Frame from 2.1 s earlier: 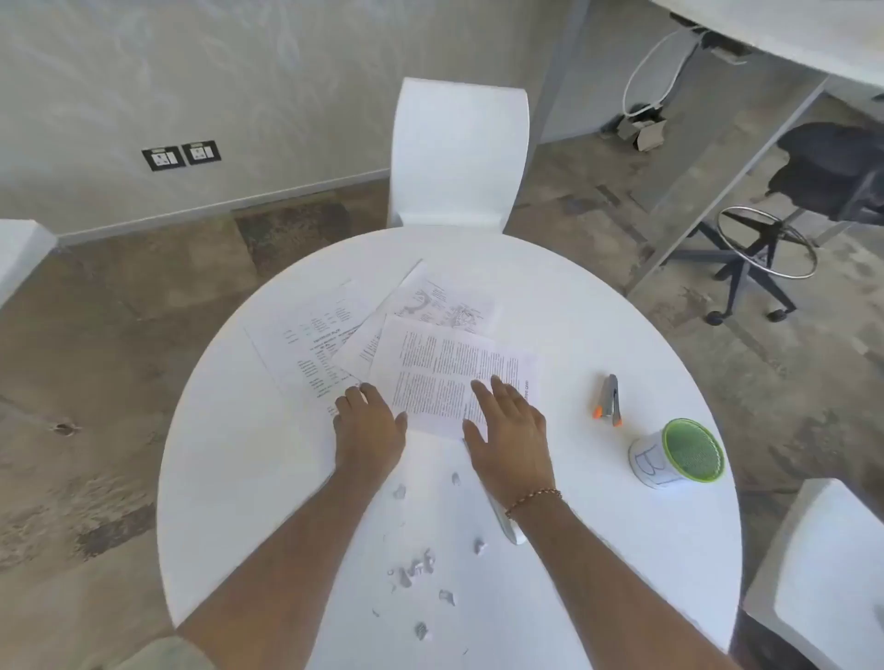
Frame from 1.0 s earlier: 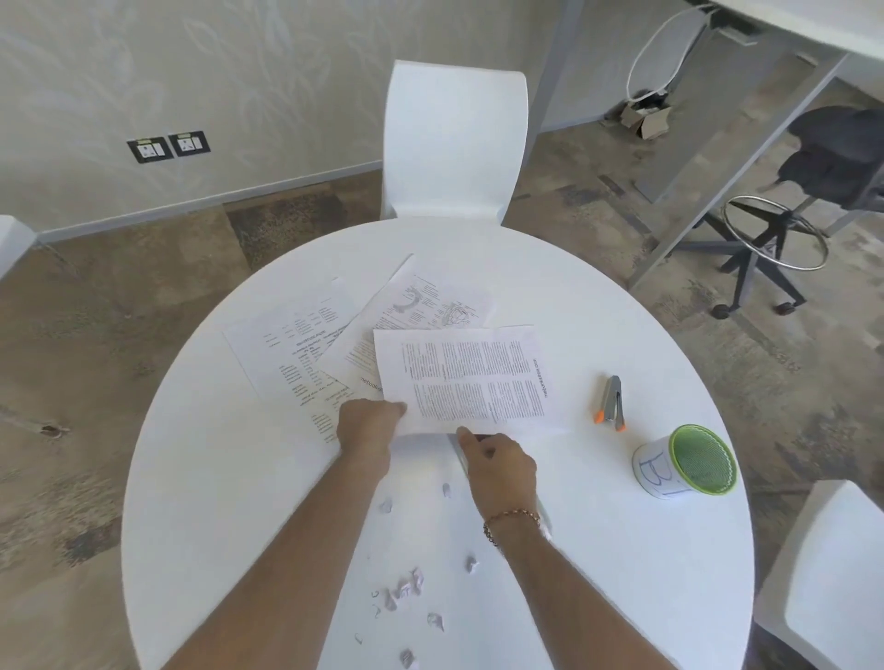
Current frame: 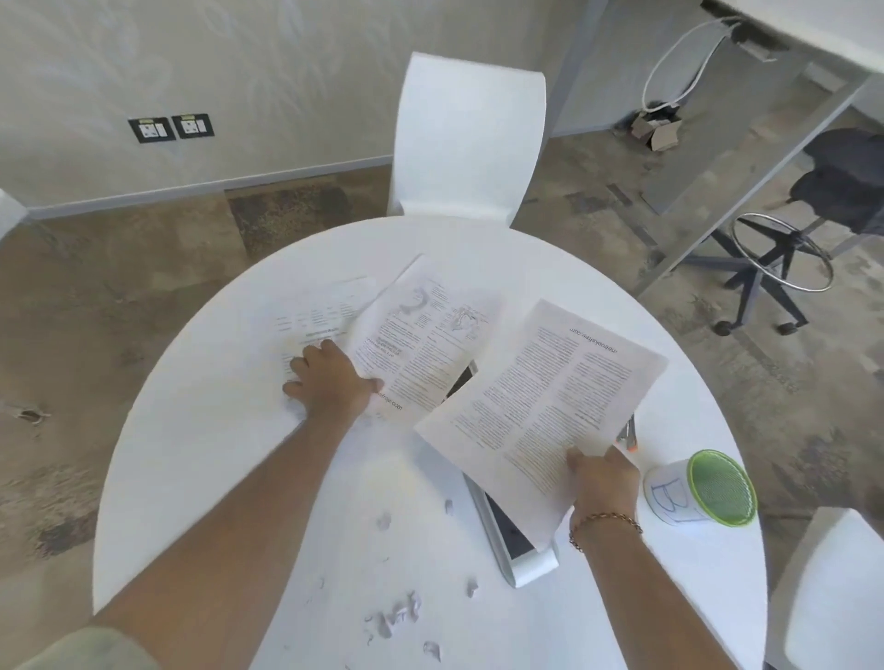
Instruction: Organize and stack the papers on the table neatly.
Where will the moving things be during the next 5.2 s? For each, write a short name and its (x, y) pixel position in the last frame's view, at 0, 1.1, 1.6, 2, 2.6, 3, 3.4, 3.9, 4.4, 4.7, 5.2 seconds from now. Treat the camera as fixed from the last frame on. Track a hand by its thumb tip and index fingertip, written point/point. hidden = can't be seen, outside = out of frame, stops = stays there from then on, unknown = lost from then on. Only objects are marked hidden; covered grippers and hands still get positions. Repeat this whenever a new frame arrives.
two-column text sheet: (546, 410) (449, 429) (457, 421) (450, 471) (443, 492) (438, 446) (439, 447) (444, 430) (540, 397) (512, 397) (466, 394)
printed sheet with diagrams: (418, 345) (358, 408) (345, 430) (294, 509) (368, 419) (407, 371) (402, 367) (442, 353) (471, 343) (444, 330) (376, 340)
printed sheet with tables: (318, 334) (318, 334) (318, 334) (318, 334) (318, 334) (318, 334) (318, 334) (318, 334) (311, 387) (282, 397) (269, 411)
left hand: (384, 384)/(327, 354) (351, 496)/(362, 477) (312, 498)/(320, 452) (313, 475)/(336, 474) (371, 480)/(380, 473) (352, 481)/(368, 472) (355, 498)/(352, 450) (377, 501)/(388, 464) (327, 446)/(308, 404) (334, 469)/(304, 443) (309, 445)/(244, 432)
right hand: (574, 459)/(573, 452) (494, 444)/(500, 442) (519, 452)/(507, 430) (513, 441)/(503, 441) (453, 387)/(430, 372) (505, 466)/(511, 458) (492, 509)/(495, 510) (491, 464)/(495, 481) (556, 470)/(561, 479) (533, 470)/(537, 473) (503, 462)/(495, 455)

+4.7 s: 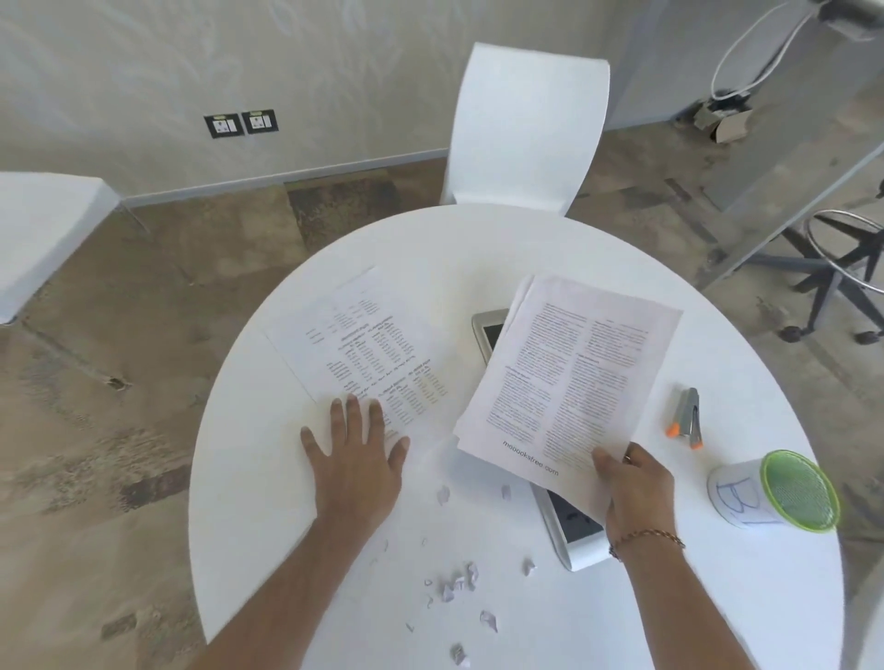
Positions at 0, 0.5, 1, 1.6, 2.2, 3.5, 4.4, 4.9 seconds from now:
two-column text sheet: (573, 384) (528, 377) (509, 385) (420, 391) (375, 399) (442, 356) (453, 354) (462, 352)
printed sheet with diagrams: (514, 311) (454, 315) (436, 320) hidden hidden hidden hidden hidden
printed sheet with tables: (370, 362) (360, 374) (363, 385) (335, 374) (287, 339) (400, 269) hidden hidden
left hand: (398, 442)/(368, 416) (374, 418)/(315, 401) (364, 413)/(319, 388) (335, 420)/(309, 377) (348, 393)/(329, 388) (376, 359)/(362, 320) (387, 374)/(379, 341) (386, 376)/(383, 357)
right hand: (593, 457)/(597, 460) (563, 446)/(556, 439) (556, 454)/(550, 450) (485, 427)/(481, 428) (454, 429)/(426, 399) (485, 401)/(491, 360) (501, 405)/(506, 368) (507, 406)/(506, 380)

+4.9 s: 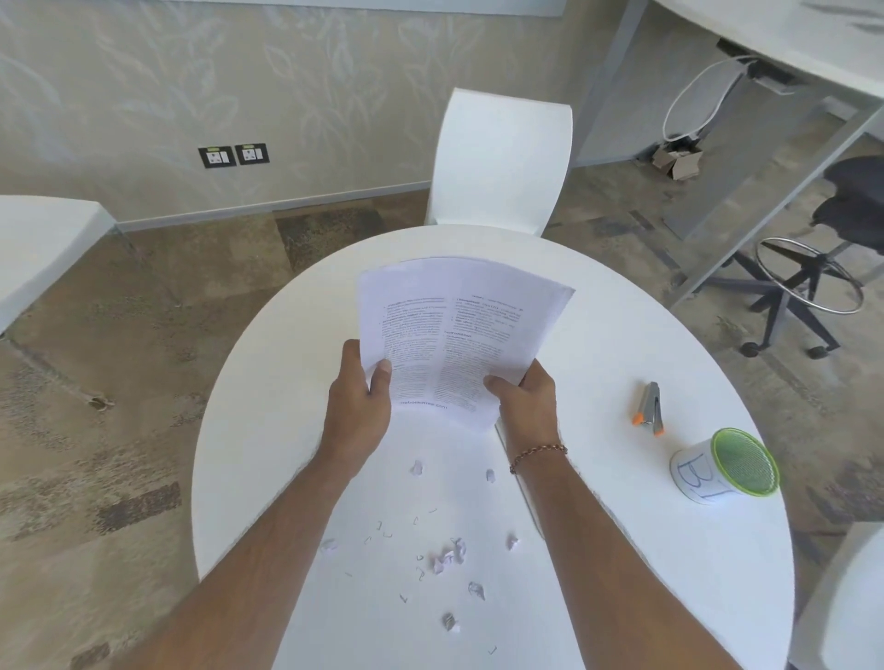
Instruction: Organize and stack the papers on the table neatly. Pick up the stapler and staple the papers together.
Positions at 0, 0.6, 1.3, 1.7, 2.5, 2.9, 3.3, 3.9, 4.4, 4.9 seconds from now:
two-column text sheet: (449, 340) (454, 341) (429, 373) (422, 327) (440, 332) (458, 402) (482, 471) (526, 497) (526, 487) (508, 501)
gray and orange stapler: (649, 406) (649, 406) (649, 406) (649, 406) (649, 406) (649, 406) (649, 406) (649, 406) (652, 403) (627, 423)
left hand: (382, 361)/(379, 345) (381, 398)/(381, 373) (356, 412)/(365, 385) (389, 360)/(392, 344) (367, 368)/(369, 374) (399, 399)/(405, 401) (431, 401)/(437, 413) (468, 429)/(487, 424) (468, 419)/(486, 414) (461, 433)/(479, 427)
right hand: (488, 386)/(487, 365) (511, 314)/(502, 321) (476, 350)/(463, 348) (474, 338)/(480, 333) (479, 385)/(478, 372) (508, 430)/(507, 418) (528, 514)/(525, 495) (638, 442)/(629, 447) (628, 420)/(633, 421) (624, 426)/(649, 411)

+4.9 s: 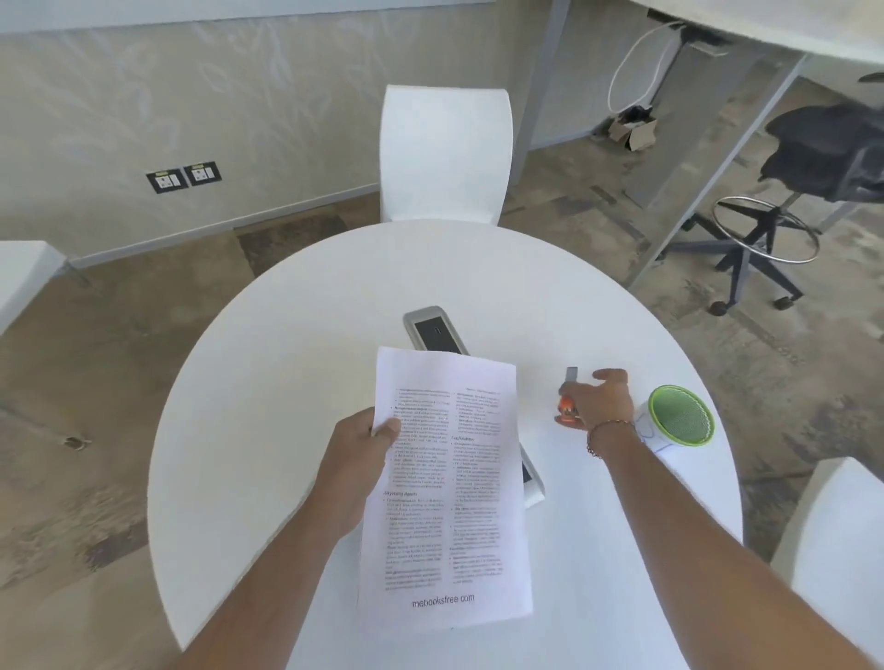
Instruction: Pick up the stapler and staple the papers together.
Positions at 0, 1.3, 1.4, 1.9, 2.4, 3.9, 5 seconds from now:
two-column text sheet: (447, 481) (502, 500) (500, 507) (511, 541) (528, 550) (425, 430) (491, 373)
gray and orange stapler: (569, 392) (482, 100) (479, 98) (482, 33) (486, 19) (578, 338) (604, 352)
left hand: (396, 421)/(415, 414) (412, 361)/(446, 371) (415, 359)/(450, 365) (412, 369)/(454, 378) (421, 375)/(462, 391) (380, 353)/(413, 353) (447, 315)/(472, 306)
right hand: (566, 395)/(590, 378) (485, 85)/(478, 86) (480, 81)/(484, 114) (467, 0)/(493, 92) outside/(484, 86) (581, 329)/(572, 329) (602, 388)/(596, 364)

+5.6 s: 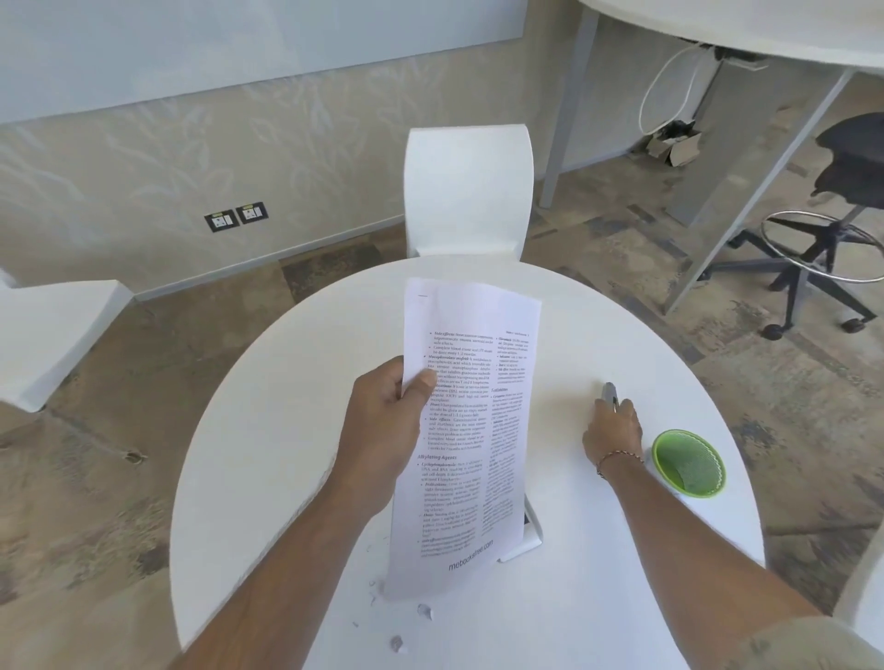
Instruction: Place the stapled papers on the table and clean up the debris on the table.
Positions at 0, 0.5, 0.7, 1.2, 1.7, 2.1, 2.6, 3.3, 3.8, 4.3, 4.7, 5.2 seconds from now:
two-column text sheet: (467, 431) (441, 435) (411, 486) hidden hidden hidden hidden (414, 365) (404, 360) (360, 352) (339, 338) (343, 332)
printed sheet with tables: hidden hidden hidden (346, 304) (260, 550) (325, 532) (388, 369) hidden hidden hidden hidden hidden
left hand: (429, 373)/(452, 365) (409, 375)/(396, 417) (391, 382)/(406, 421) (335, 475)/(361, 342) (321, 293)/(335, 217) (353, 315)/(383, 302) (530, 532)/(441, 401) (355, 456)/(357, 415) (346, 414)/(353, 390) (303, 400)/(295, 371) (319, 386)/(324, 377) (298, 370)/(304, 362)
right hand: (605, 433)/(600, 417) (517, 370)/(517, 349) (412, 353)/(435, 338) (399, 326)/(380, 334) (371, 335)/(341, 334) (397, 352)/(374, 358) (523, 324)/(505, 306) (491, 307)/(515, 268) (477, 449)/(470, 420) (413, 422)/(404, 410) (387, 397)/(380, 391) (395, 377)/(388, 370)

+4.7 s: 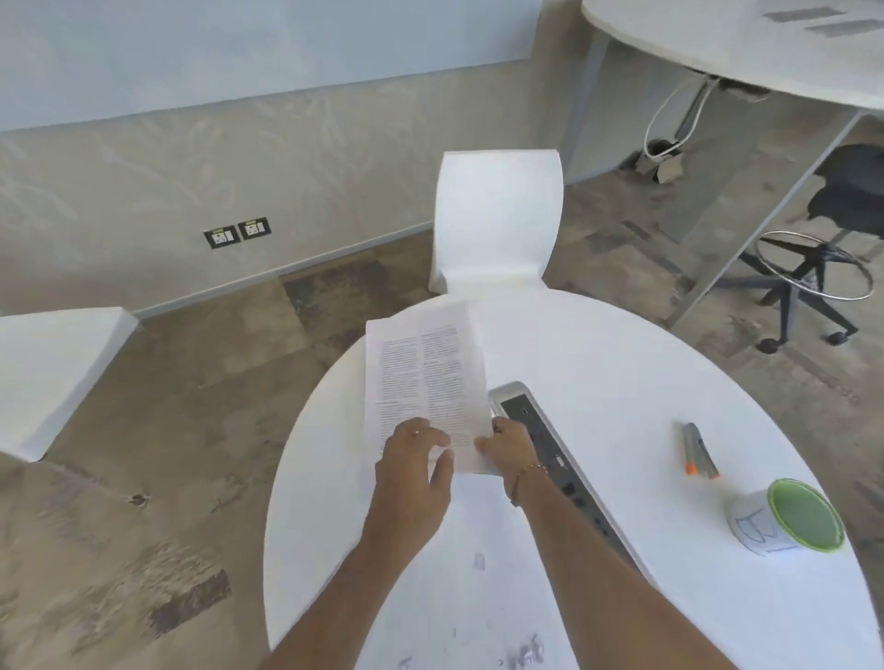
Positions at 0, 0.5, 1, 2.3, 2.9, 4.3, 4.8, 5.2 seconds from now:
small paper scraps: (524, 652) (524, 652) (524, 652) (524, 652) (524, 652) (502, 641) (503, 634) (491, 667)
left hand: (446, 456)/(449, 445) (410, 433)/(414, 424) (407, 456)/(410, 446) (411, 648)/(383, 639) (481, 641)/(477, 657) (432, 665)/(440, 632) (423, 668)/(431, 631) outside/(417, 635)
right hand: (486, 451)/(477, 446) (483, 426)/(479, 420) (486, 449)/(490, 436) (549, 667)/outside outside outside/(534, 623) (513, 633)/(579, 592) (485, 640)/(517, 572)

